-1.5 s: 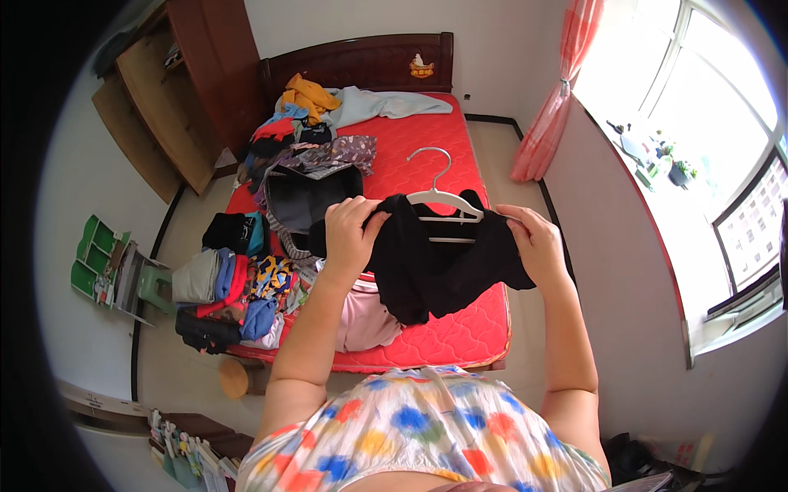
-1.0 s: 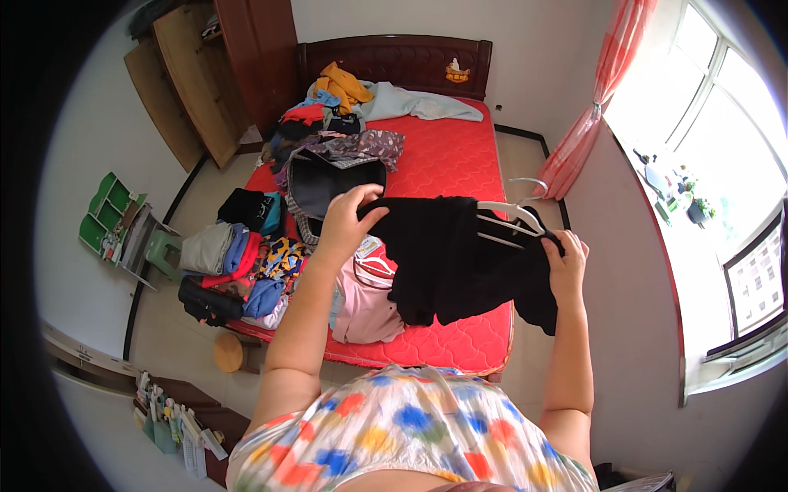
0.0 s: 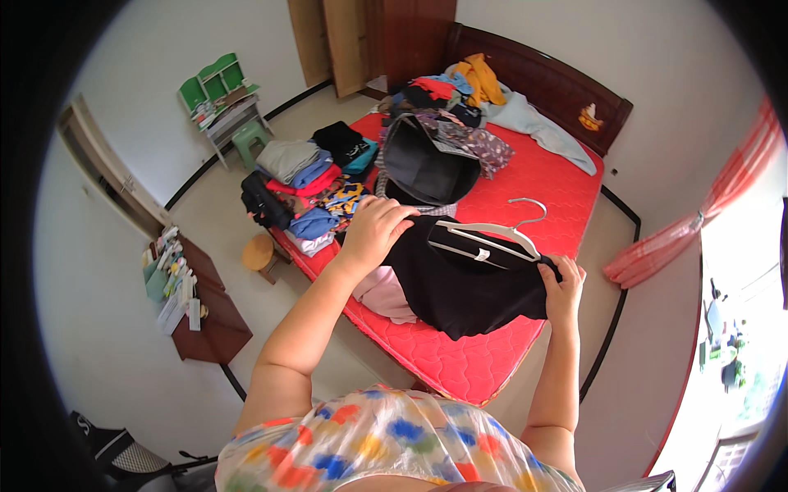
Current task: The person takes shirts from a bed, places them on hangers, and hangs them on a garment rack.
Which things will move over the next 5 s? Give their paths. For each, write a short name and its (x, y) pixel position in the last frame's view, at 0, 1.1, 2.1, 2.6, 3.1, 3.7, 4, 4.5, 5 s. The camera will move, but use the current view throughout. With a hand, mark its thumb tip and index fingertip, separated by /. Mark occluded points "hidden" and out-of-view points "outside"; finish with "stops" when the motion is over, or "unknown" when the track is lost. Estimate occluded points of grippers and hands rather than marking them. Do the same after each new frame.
black T-shirt on a white hanger: (468, 289) (385, 362) outside outside hidden hidden hidden hidden hidden
left hand: (409, 226)/(414, 214) (255, 321)/(248, 319) outside outside outside outside unknown
right hand: (542, 267)/(546, 262) (433, 292)/(434, 291) (430, 490)/(429, 476) outside unknown

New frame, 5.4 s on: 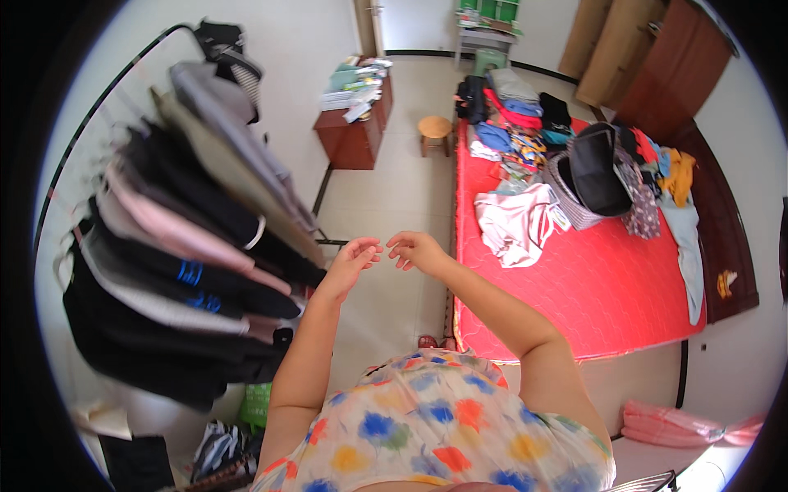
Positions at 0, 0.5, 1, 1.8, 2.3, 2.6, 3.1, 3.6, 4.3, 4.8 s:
pink brown-collared shirt on a white hanger: (516, 223) (516, 223) (516, 223) (502, 238) (501, 236) (498, 238) (512, 221) (500, 180) (405, 257) (344, 326)
left hand: (374, 248)/(379, 243) (459, 211)/(462, 212) (475, 206)/(477, 207) (467, 243)/(467, 243) (453, 247)/(453, 249) (450, 253)/(449, 256) (450, 230)/(451, 233) (397, 229)/(398, 225) (290, 246)/(268, 218) (220, 315)/(218, 306)
right hand: (398, 252)/(390, 247) (483, 234)/(480, 230) (509, 255)/(511, 256) (518, 267)/(534, 277) (511, 265)/(528, 278) (509, 267)/(518, 277) (528, 247)/(528, 249) (521, 216)/(521, 215) (491, 215)/(482, 205) (401, 207)/(389, 201)

